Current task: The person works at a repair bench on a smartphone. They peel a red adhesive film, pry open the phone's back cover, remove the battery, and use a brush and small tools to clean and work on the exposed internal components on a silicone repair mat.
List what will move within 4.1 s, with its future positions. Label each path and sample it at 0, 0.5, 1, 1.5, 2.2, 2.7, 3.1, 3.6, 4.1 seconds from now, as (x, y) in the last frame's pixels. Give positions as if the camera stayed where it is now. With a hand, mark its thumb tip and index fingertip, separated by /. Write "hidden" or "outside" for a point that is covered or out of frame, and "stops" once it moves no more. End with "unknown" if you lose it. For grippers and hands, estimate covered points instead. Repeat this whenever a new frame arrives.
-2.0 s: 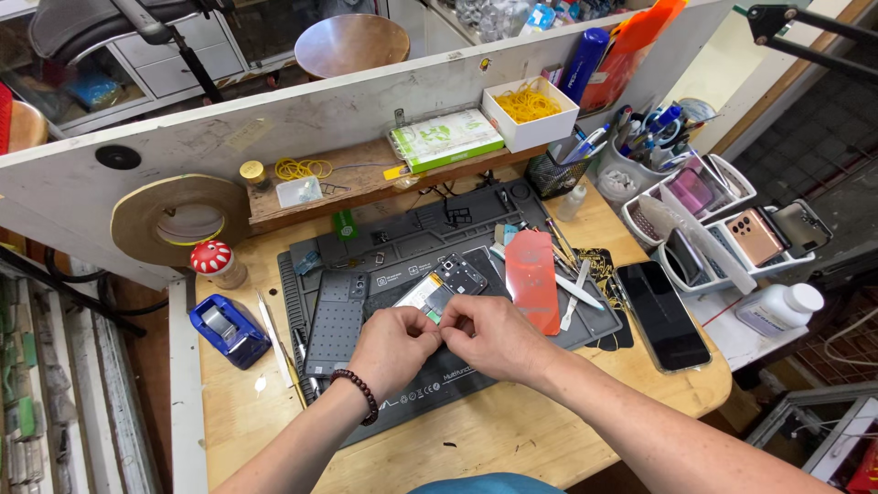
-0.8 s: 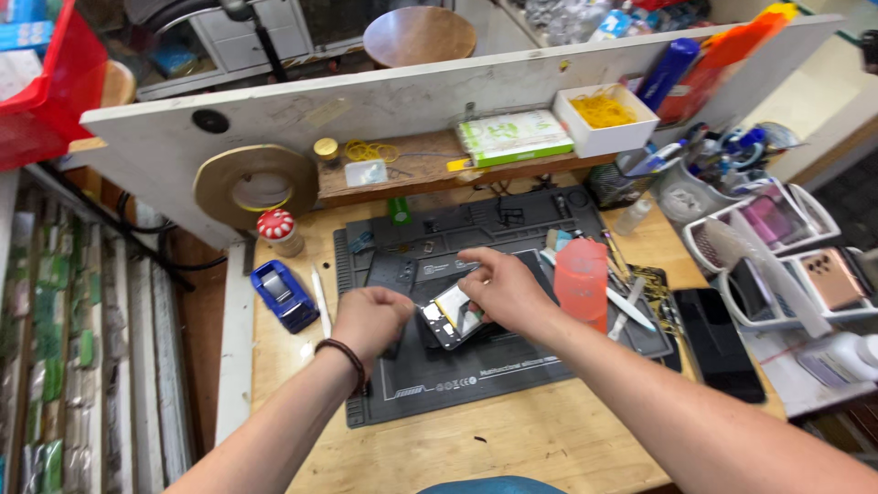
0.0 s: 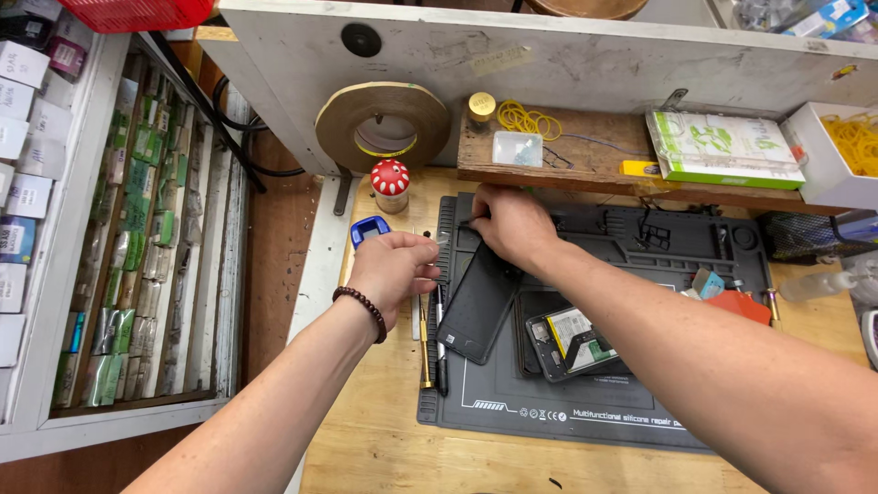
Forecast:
small black camera lens cover: (435, 225) (407, 222) (421, 227) (482, 257) (496, 250) (506, 234) (514, 223) (504, 237) (464, 248)
left hand: (433, 248)/(433, 249) (368, 256)/(366, 259) (417, 252)/(414, 256) (466, 271)/(461, 272) (478, 262)/(473, 264) (494, 239)/(491, 238) (469, 238)/(451, 200) (483, 244)/(455, 205) (450, 238)/(429, 205)
right hand: (476, 225)/(481, 210) (411, 230)/(414, 227) (426, 237)/(433, 244) (486, 266)/(477, 261) (501, 259)/(509, 260) (489, 257)/(497, 257) (527, 227)/(520, 231) (516, 241)/(507, 241) (475, 262)/(464, 238)

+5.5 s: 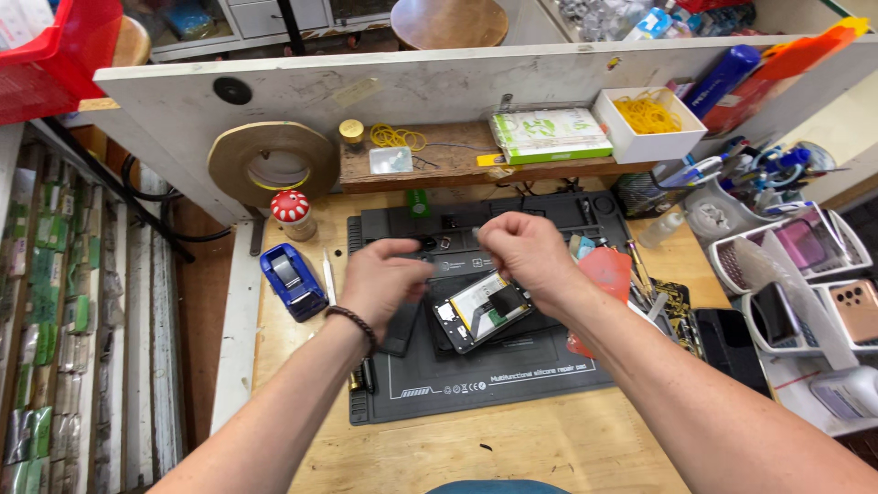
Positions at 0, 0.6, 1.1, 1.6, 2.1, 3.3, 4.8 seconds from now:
opened black smartphone: (486, 306) (486, 306) (486, 306) (486, 306) (486, 306) (506, 300) (519, 286)
black phone back cover: (402, 322) (402, 322) (412, 293) (415, 286) (413, 286) (400, 289) (400, 289)
left hand: (429, 272)/(416, 246) (415, 280)/(402, 252) (429, 288)/(412, 263) (426, 270)/(415, 253) (423, 286)/(414, 268) (498, 263)/(471, 233) (491, 312)/(489, 277)
right hand: (481, 235)/(482, 243) (542, 251)/(542, 254) (536, 253)/(538, 257) (548, 257)/(546, 265) (544, 256)/(542, 262) (528, 239)/(543, 193) (513, 261)/(515, 205)

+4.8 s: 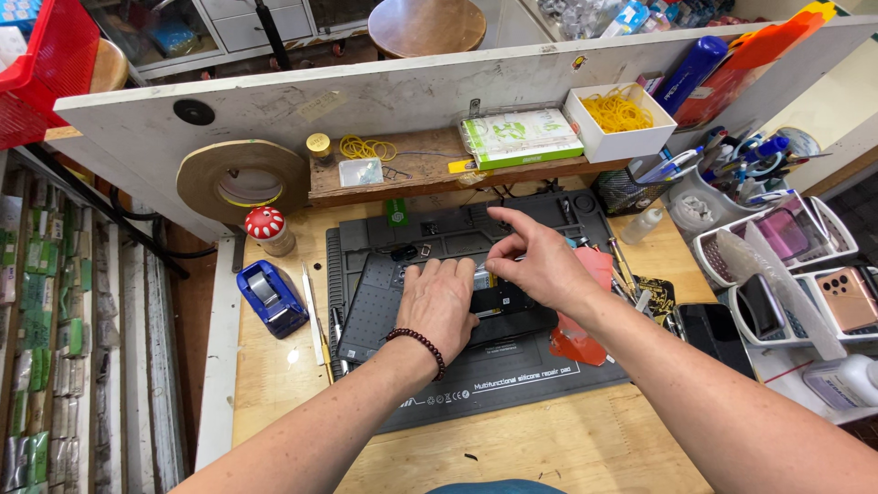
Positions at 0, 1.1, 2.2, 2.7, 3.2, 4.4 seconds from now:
opened black smartphone: (491, 294) (478, 285) (483, 275) (469, 273) (457, 282) (472, 287)
left hand: (470, 320)/(466, 284) (494, 301)/(469, 279) (488, 263)/(493, 273) (460, 252)/(471, 281) (457, 261)/(473, 291) (491, 289)/(456, 266)
right hand: (489, 267)/(489, 210) (541, 222)/(539, 214) (502, 242)/(510, 235) (495, 233)/(491, 235) (546, 264)/(552, 271) (577, 261)/(568, 265)

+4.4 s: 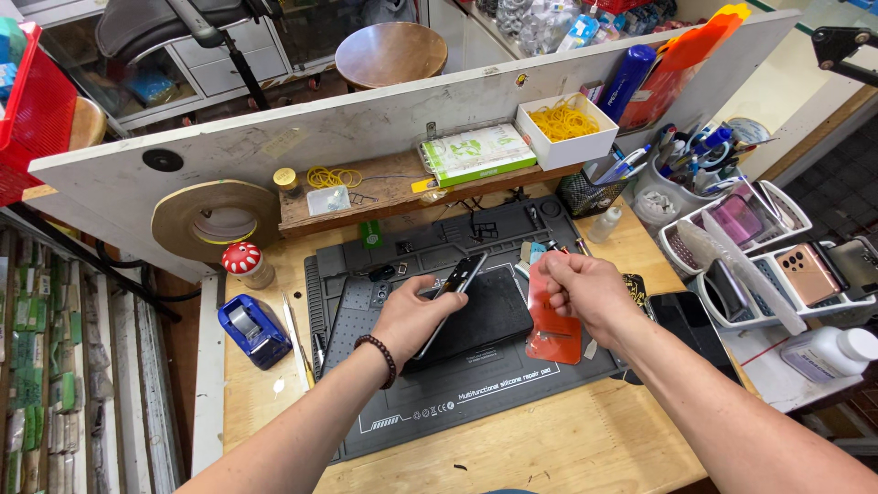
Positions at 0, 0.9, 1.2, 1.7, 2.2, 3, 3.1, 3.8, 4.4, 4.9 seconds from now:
left hand: (464, 298)/(433, 280) (449, 288)/(431, 284) (448, 290)/(432, 288) (454, 292)/(449, 303) (460, 296)/(450, 309) (463, 298)/(452, 309) (466, 304)/(450, 306) (468, 314)/(426, 290) (471, 320)/(426, 286) (470, 328)/(430, 293)
right hand: (547, 264)/(539, 269) (500, 187)/(509, 161) (503, 194)/(512, 178) (490, 253)/(490, 240) (486, 269)/(488, 260) (486, 271)/(490, 259) (484, 276)/(492, 257) (489, 279)/(489, 265) (490, 275)/(488, 277) (495, 285)/(497, 292)

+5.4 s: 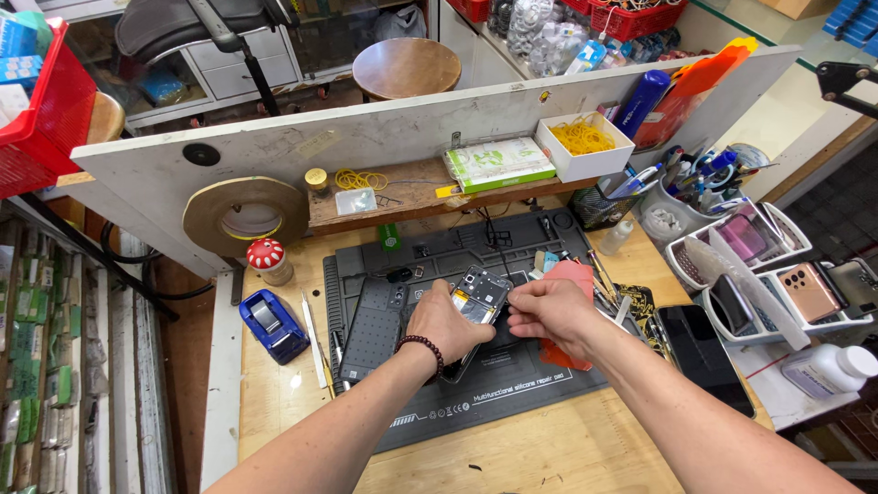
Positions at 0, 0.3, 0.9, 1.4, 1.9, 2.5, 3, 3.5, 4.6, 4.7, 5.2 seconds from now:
opened black smartphone: (473, 316) (474, 316) (451, 311) (435, 327) (440, 324) (450, 304) (454, 294) (461, 294) stops
left hand: (490, 335)/(450, 302) (489, 334)/(450, 300) (469, 305)/(450, 315) (447, 311)/(446, 323) (445, 313)/(443, 328) (410, 242)/(432, 281) (440, 244)/(430, 245) (451, 240)/(438, 244) (466, 237)/(448, 246) (467, 237)/(450, 246) (460, 236)/(444, 247)
right hand: (514, 297)/(510, 301) (517, 300)/(514, 302) (531, 278)/(535, 286) (479, 238)/(484, 245) (515, 241)/(518, 234) (503, 305)/(503, 295) (505, 316)/(502, 312) (510, 318)/(507, 314) (514, 312)/(511, 312) (512, 312)/(508, 311) (505, 308)/(503, 314)

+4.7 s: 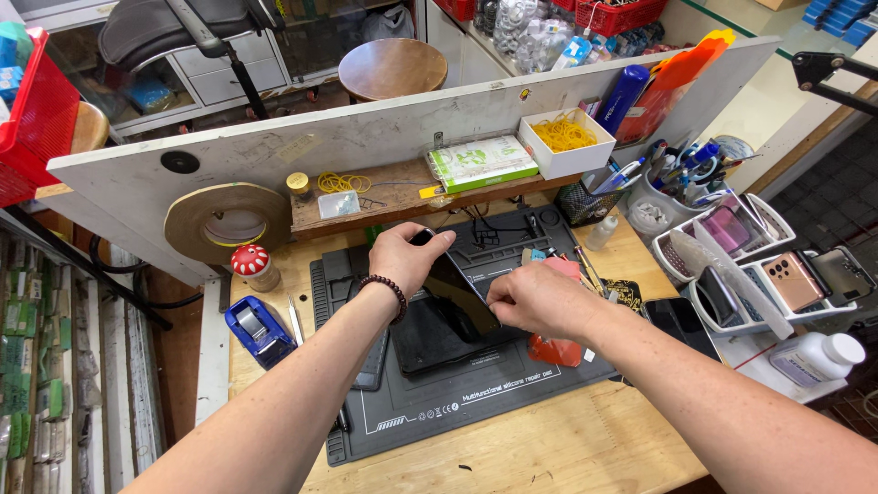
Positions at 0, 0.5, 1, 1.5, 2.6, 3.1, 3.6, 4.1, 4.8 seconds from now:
slim metal tweezers: hidden hidden hidden hidden (624, 277) (534, 269) (554, 263) (548, 267) (547, 270)
left hand: (451, 237)/(435, 246) (444, 236)/(429, 247) (443, 238)/(430, 247) (449, 238)/(437, 245) (424, 264)/(421, 287) stops
right hand: (497, 310)/(494, 309) (491, 306)/(489, 312) (497, 310)/(485, 306) (494, 310)/(484, 309) (616, 281)/(627, 293) (518, 287)/(519, 286) (516, 281)/(513, 278) (514, 287)/(512, 286) (513, 287)/(513, 288)

